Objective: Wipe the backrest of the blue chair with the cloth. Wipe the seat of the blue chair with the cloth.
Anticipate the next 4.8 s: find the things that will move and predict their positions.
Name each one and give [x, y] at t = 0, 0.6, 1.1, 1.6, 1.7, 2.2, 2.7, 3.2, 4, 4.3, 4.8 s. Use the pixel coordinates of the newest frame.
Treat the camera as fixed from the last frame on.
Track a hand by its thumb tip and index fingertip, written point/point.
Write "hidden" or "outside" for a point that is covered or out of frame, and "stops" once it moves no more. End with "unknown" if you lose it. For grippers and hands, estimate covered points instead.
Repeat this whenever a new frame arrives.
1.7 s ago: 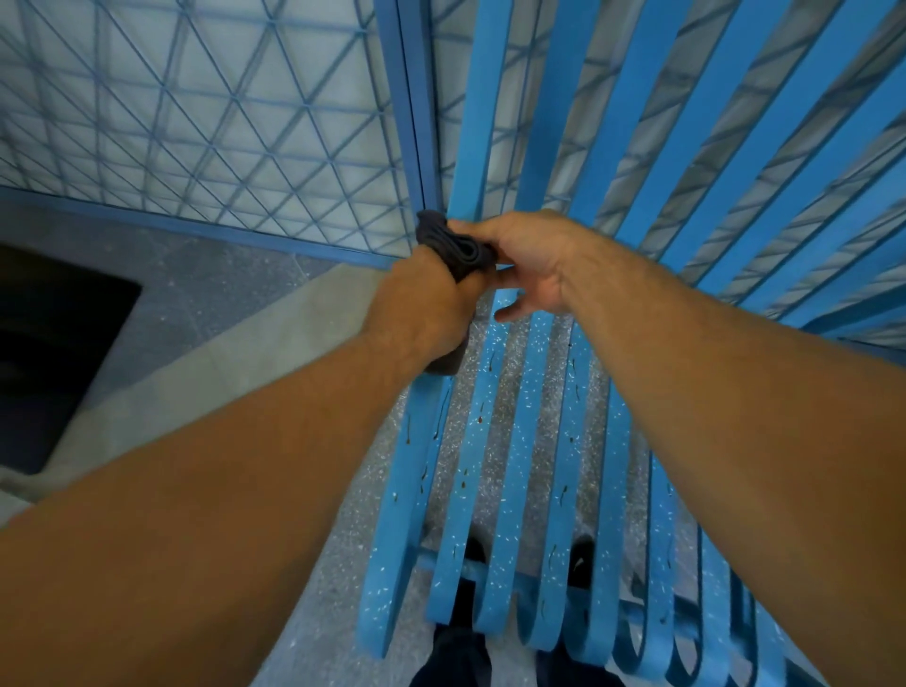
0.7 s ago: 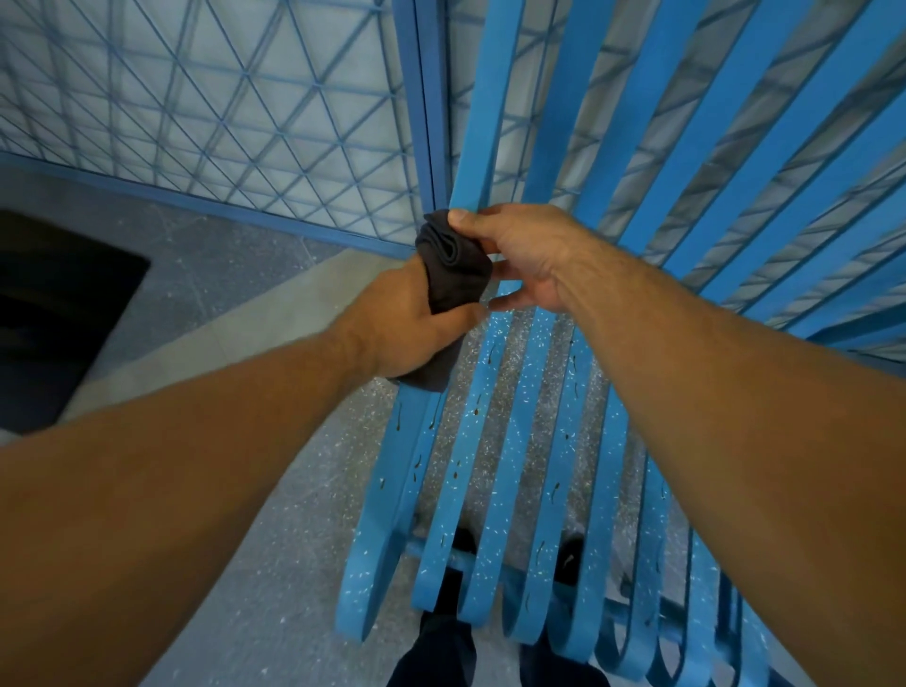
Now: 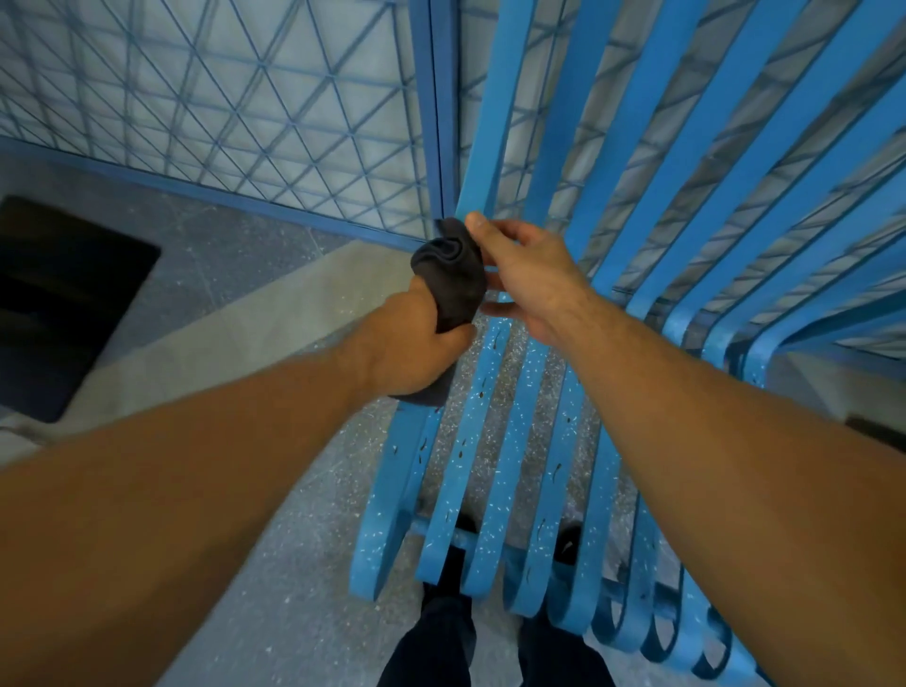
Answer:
dark gray cloth: [450, 297] [433, 347] [421, 391] [396, 444] [387, 458] [404, 474] [423, 432] [401, 465] [505, 556] [691, 686] outside
left hand: [470, 325]/[447, 287] [458, 367]/[453, 375] [443, 414]/[431, 407] [418, 481]/[390, 451] [408, 474]/[390, 482] [406, 528]/[374, 470] [441, 492]/[414, 400] [357, 466]/[393, 512] [452, 483]/[450, 462] [695, 584]/[681, 563] [778, 630]/[785, 671]
right hand: [462, 212]/[468, 231] [433, 260]/[437, 283] [431, 329]/[435, 340] [437, 396]/[421, 413] [428, 404]/[418, 421] [444, 412]/[428, 423] [476, 403]/[489, 383] [391, 434]/[414, 419] [523, 556]/[530, 534] outside/[695, 680] outside

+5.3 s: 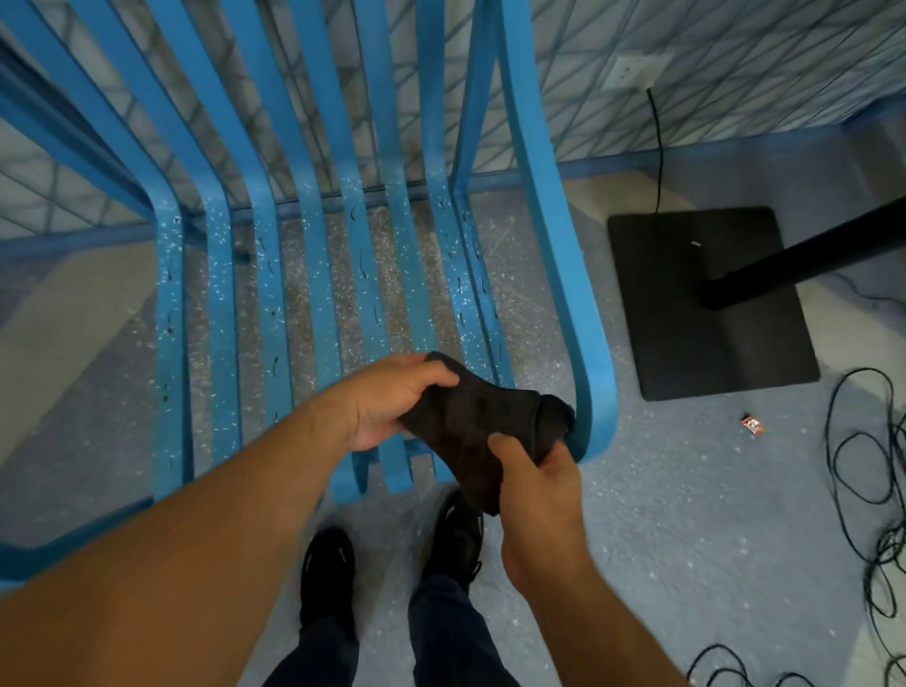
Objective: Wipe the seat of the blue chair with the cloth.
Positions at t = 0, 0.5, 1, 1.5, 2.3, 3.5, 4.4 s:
dark gray cloth: [481, 425] [492, 445] [493, 448] [484, 401] [477, 393] [468, 334] [462, 329]
left hand: [456, 380]/[467, 385] [488, 353]/[492, 340] [485, 402]/[472, 387] [467, 391]/[459, 370] [356, 347]/[346, 330] [344, 332]/[301, 302] [341, 308]/[327, 324]
right hand: [491, 434]/[504, 404] [509, 475]/[507, 482] [498, 472]/[509, 473] [468, 407]/[496, 383] [461, 387]/[507, 362] [452, 340]/[485, 331] [451, 342]/[485, 313]

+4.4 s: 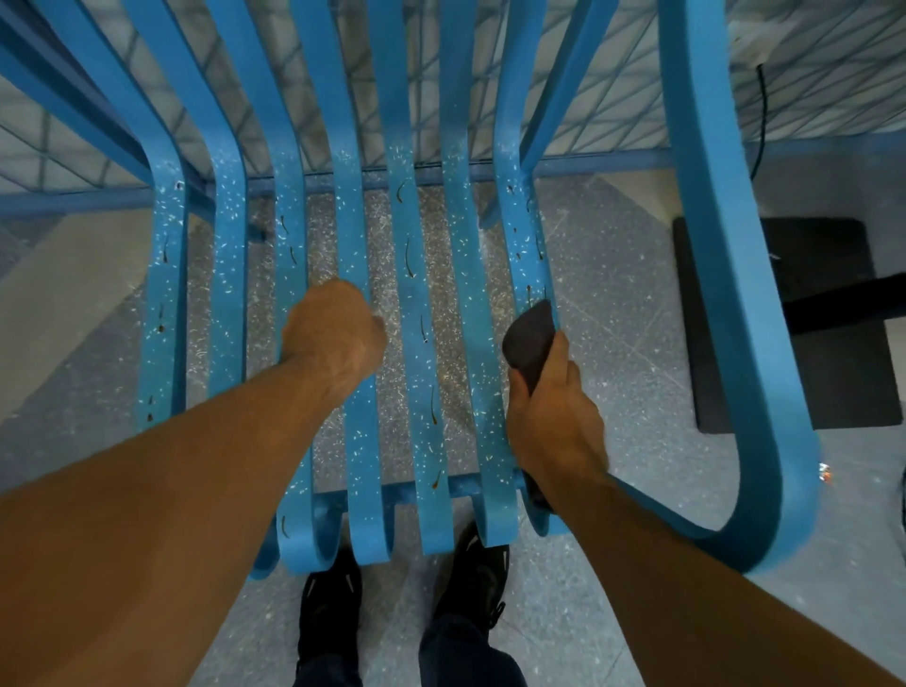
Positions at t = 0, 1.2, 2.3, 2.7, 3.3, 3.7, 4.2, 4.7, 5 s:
dark gray cloth: [529, 351] [519, 277] [499, 163] [497, 150] [499, 139] [509, 237] [500, 126] [500, 106] [507, 51]
left hand: [379, 314]/[361, 335] [372, 323]/[333, 300] [363, 241]/[356, 233] [365, 234]/[351, 229] [363, 232]/[351, 221] [362, 229]/[353, 217] [361, 231]/[349, 218] outside outside
right hand: [515, 369]/[559, 333] [506, 288]/[546, 248] [508, 142]/[521, 150] [499, 115]/[512, 143] [486, 115]/[510, 141] [516, 211]/[529, 238] [498, 96]/[516, 111] [502, 78]/[518, 83] [516, 15]/[521, 23]

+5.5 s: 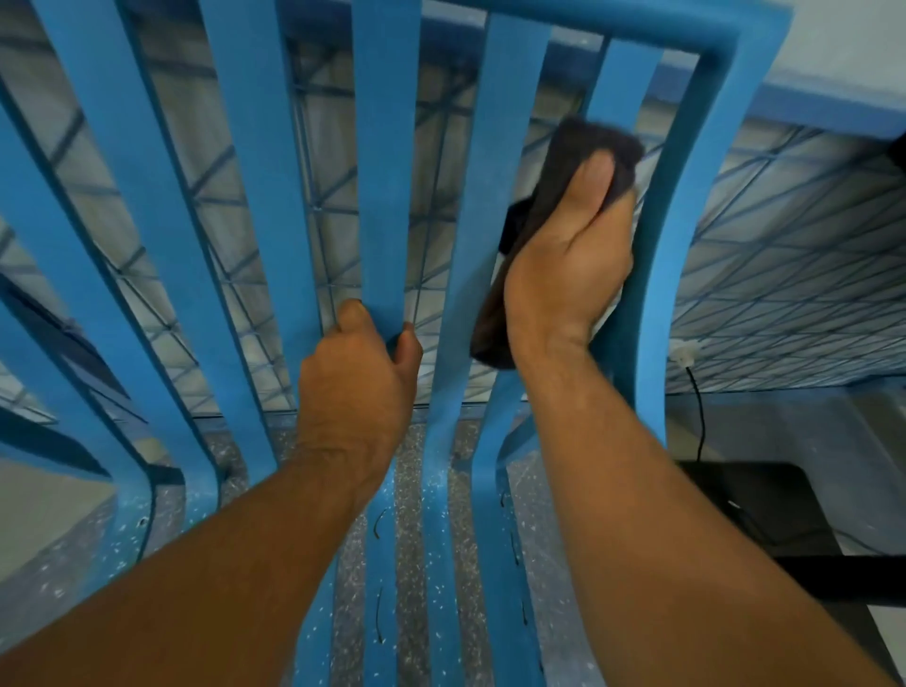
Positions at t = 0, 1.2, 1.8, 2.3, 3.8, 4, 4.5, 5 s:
dark gray cloth: [549, 220] [530, 433] outside outside outside outside outside outside
left hand: [407, 317]/[373, 330] [408, 331]/[378, 331] outside outside outside outside outside outside
right hand: [603, 165]/[580, 173] [559, 411]/[544, 405] outside outside outside outside outside outside

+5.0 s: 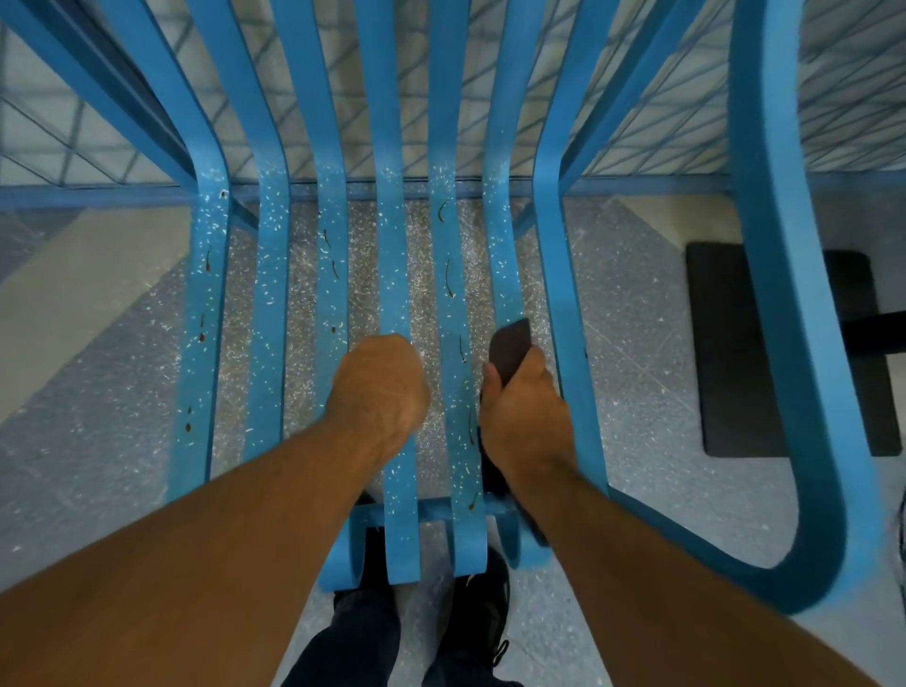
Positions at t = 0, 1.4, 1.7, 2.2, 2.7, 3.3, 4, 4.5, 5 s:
dark gray cloth: [507, 360] [500, 283] [501, 272] [486, 239] [486, 233] [504, 46] [499, 60] outside outside
left hand: [409, 377]/[405, 391] [406, 376]/[401, 381] [425, 298]/[395, 311] [402, 253]/[394, 249] [407, 247]/[390, 239] [402, 240]/[385, 233] outside outside outside
right hand: [490, 361]/[526, 350] [482, 259]/[507, 286] [480, 290]/[524, 263] [479, 180]/[495, 210] [495, 169]/[503, 190] outside/[533, 5] outside/[525, 7] outside outside

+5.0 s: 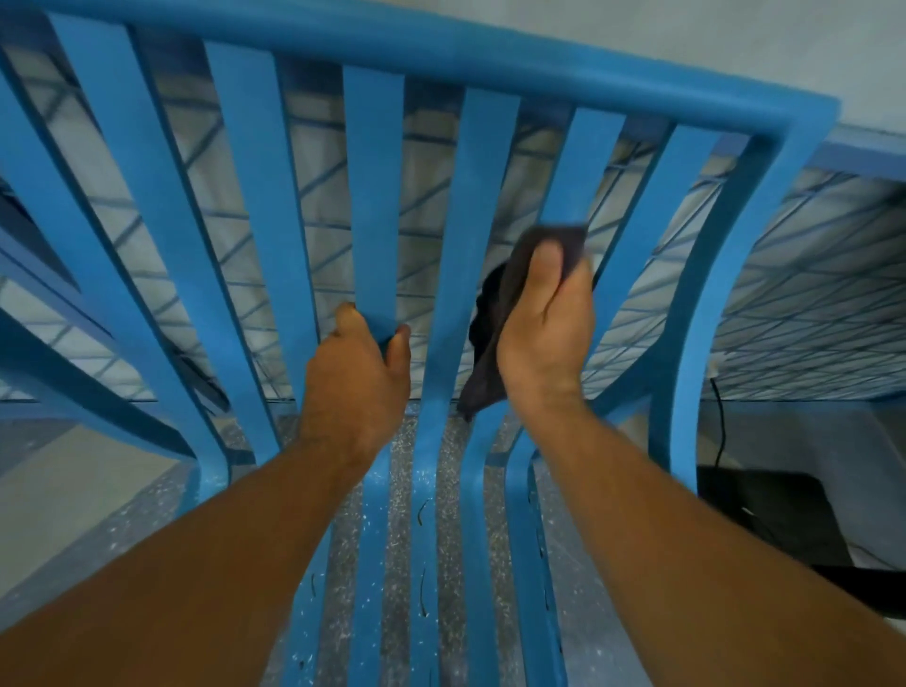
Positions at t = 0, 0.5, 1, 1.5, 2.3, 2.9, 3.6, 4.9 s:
dark gray cloth: [507, 305] [474, 413] [463, 491] [469, 665] outside outside outside outside
left hand: [402, 317]/[372, 328] [397, 317]/[370, 327] [401, 432]/[369, 414] [383, 578]/[346, 555] [386, 636]/[342, 595] outside/[339, 683] outside outside
right hand: [555, 241]/[539, 252] [516, 384]/[499, 376] [459, 465]/[476, 471] [457, 587]/[466, 614] outside/[504, 683] outside outside outside

